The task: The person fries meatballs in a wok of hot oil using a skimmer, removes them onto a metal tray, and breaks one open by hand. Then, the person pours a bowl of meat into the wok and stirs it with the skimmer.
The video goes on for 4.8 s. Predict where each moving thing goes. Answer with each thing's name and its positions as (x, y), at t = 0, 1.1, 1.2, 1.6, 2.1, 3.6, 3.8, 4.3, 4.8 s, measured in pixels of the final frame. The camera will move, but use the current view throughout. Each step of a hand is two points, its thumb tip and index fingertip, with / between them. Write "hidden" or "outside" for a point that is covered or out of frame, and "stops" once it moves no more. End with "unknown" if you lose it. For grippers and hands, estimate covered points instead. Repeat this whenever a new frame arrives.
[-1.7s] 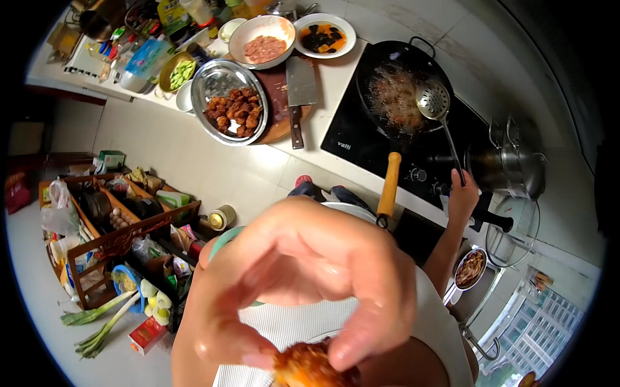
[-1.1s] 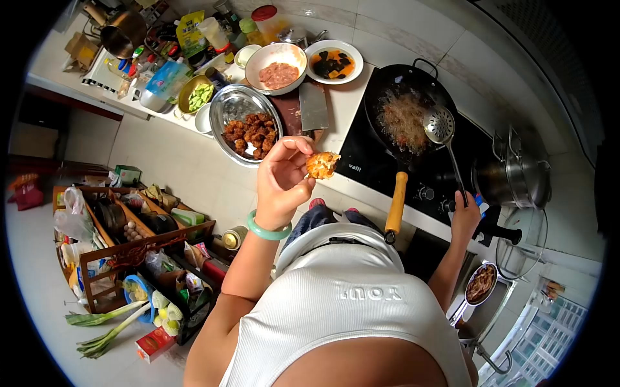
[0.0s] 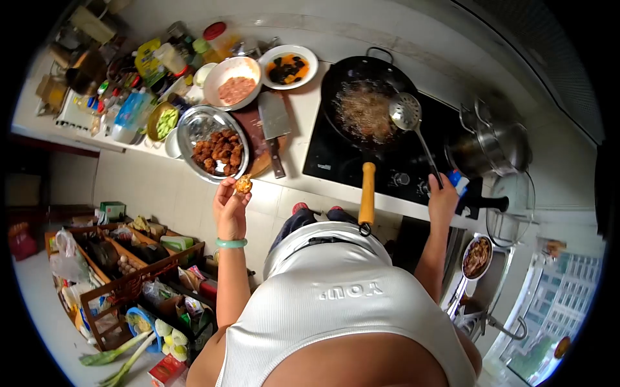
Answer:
metal skimmer: (405, 111) (396, 108) (398, 108) (409, 105) (415, 110) (389, 97) (403, 86) (393, 96) (357, 106)
left hand: (240, 194)/(236, 179) (217, 213)/(223, 207) (227, 216)/(233, 213) (252, 199)/(250, 194) (250, 195)/(250, 197) (250, 197)/(251, 196) (249, 195)/(252, 192) (257, 199)/(246, 183) (257, 203)/(255, 188)
right hand: (433, 175)/(439, 175) (429, 168)/(434, 168) (430, 168)/(434, 167) (434, 170)/(438, 171) (436, 178)/(439, 179) (418, 154)/(419, 158) (429, 151)/(436, 151) (420, 142)/(426, 145) (400, 151)/(397, 160)

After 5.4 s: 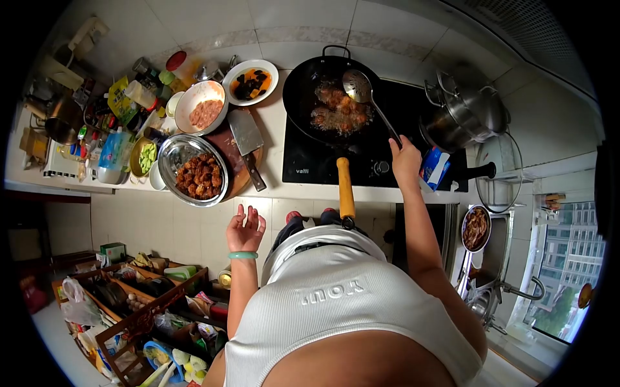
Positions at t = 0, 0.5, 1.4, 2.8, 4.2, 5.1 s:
metal skimmer: (357, 87) (378, 82) (369, 81) (363, 83) (370, 86) (337, 112)
right hand: (392, 140)/(401, 139) (409, 154)/(412, 156) (407, 149)/(410, 150) (404, 148)/(410, 150) (405, 149)/(409, 150) (387, 137)/(387, 144)

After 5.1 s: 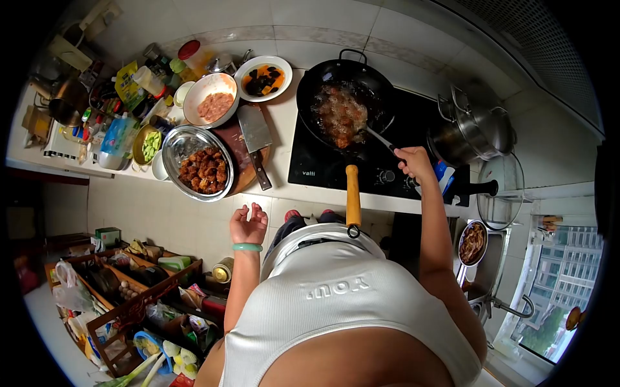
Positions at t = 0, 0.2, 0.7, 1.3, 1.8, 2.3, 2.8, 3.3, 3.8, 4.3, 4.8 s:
metal skimmer: (351, 118) (325, 122) (338, 110) (373, 90) (370, 101) (325, 109) (346, 100) (355, 83) (358, 106) (362, 117) (366, 67)
right hand: (397, 148)/(397, 155) (386, 149)/(383, 158) (388, 153)/(385, 161) (408, 144)/(417, 137) (397, 155)/(403, 148) (375, 142)/(380, 155) (391, 152)/(390, 164) (408, 142)/(405, 153) (403, 159)/(399, 169) (404, 168)/(401, 179) (421, 142)/(414, 150)

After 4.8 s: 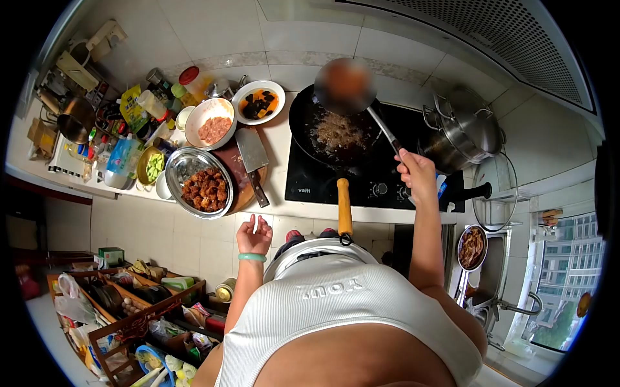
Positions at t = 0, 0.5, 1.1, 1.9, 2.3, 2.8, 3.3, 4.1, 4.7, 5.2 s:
metal skimmer: (347, 85) (336, 109) (341, 108) (344, 79) (344, 108) (310, 117) (168, 168) (162, 152) (353, 108) (331, 125)
left hand: (252, 220)/(255, 216) (251, 221)/(253, 216) (251, 224)/(252, 219) (255, 220)/(257, 216) (257, 220)/(258, 215) (250, 238)/(250, 231) (203, 243)/(205, 238) (179, 241)/(180, 236) (222, 230)/(226, 222) (234, 233)/(237, 225)
right hand: (403, 150)/(397, 159) (387, 158)/(386, 169) (394, 165)/(390, 176) (403, 146)/(397, 155) (391, 161)/(389, 170) (383, 157)/(381, 166) (221, 171)/(228, 180) (205, 176)/(208, 185) (392, 156)/(401, 156) (371, 161)/(375, 174)

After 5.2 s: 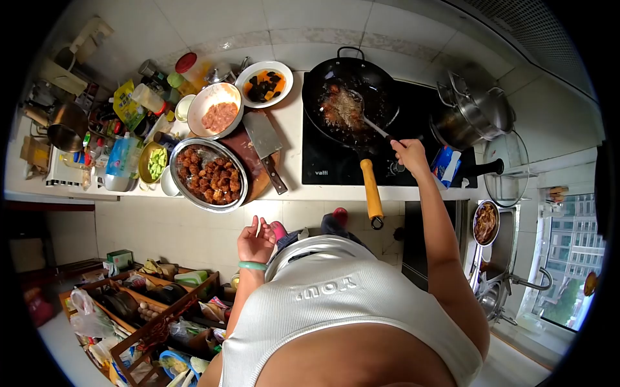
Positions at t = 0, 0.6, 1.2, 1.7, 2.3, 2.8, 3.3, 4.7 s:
metal skimmer: (349, 104) (330, 108) (345, 83) (352, 100) (357, 88) (358, 94) (359, 99) (169, 147)
left hand: (256, 226)/(257, 216) (248, 224)/(249, 214) (251, 219)/(252, 211) (247, 218)/(249, 210) (247, 214)/(248, 205) (247, 215)/(249, 205) (245, 217)/(247, 207) (205, 240)/(207, 233)
right hand: (392, 141)/(397, 153) (383, 146)/(382, 156) (402, 139)/(398, 148) (399, 152)/(395, 160) (411, 146)/(405, 156) unknown

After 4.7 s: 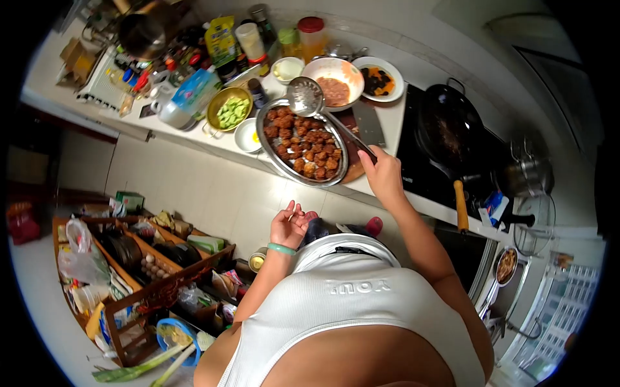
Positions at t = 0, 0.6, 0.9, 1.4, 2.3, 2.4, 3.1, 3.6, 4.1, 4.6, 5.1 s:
metal skimmer: (305, 97) (469, 121) (476, 141) (448, 132) (478, 127) (478, 127) (476, 126) (475, 129) (467, 121) (458, 115) (457, 118)
left hand: (291, 210)/(294, 203) (348, 210)/(352, 204) (365, 212)/(368, 205) (413, 221)/(420, 213) (463, 196)/(462, 194) (464, 196)/(463, 194) (463, 198)/(463, 194) (467, 198)/(466, 197) (446, 217)/(452, 214) (351, 206)/(352, 202) (279, 168)/(281, 155)
right hand: (363, 153)/(369, 152) (494, 174)/(492, 179) (492, 182)/(494, 186) (477, 175)/(473, 182) (506, 180)/(499, 184) (506, 179)/(500, 184) (506, 179)/(499, 183) (507, 180)/(500, 185) (499, 174)/(491, 177) (492, 172)/(484, 176) (484, 178)/(477, 181)

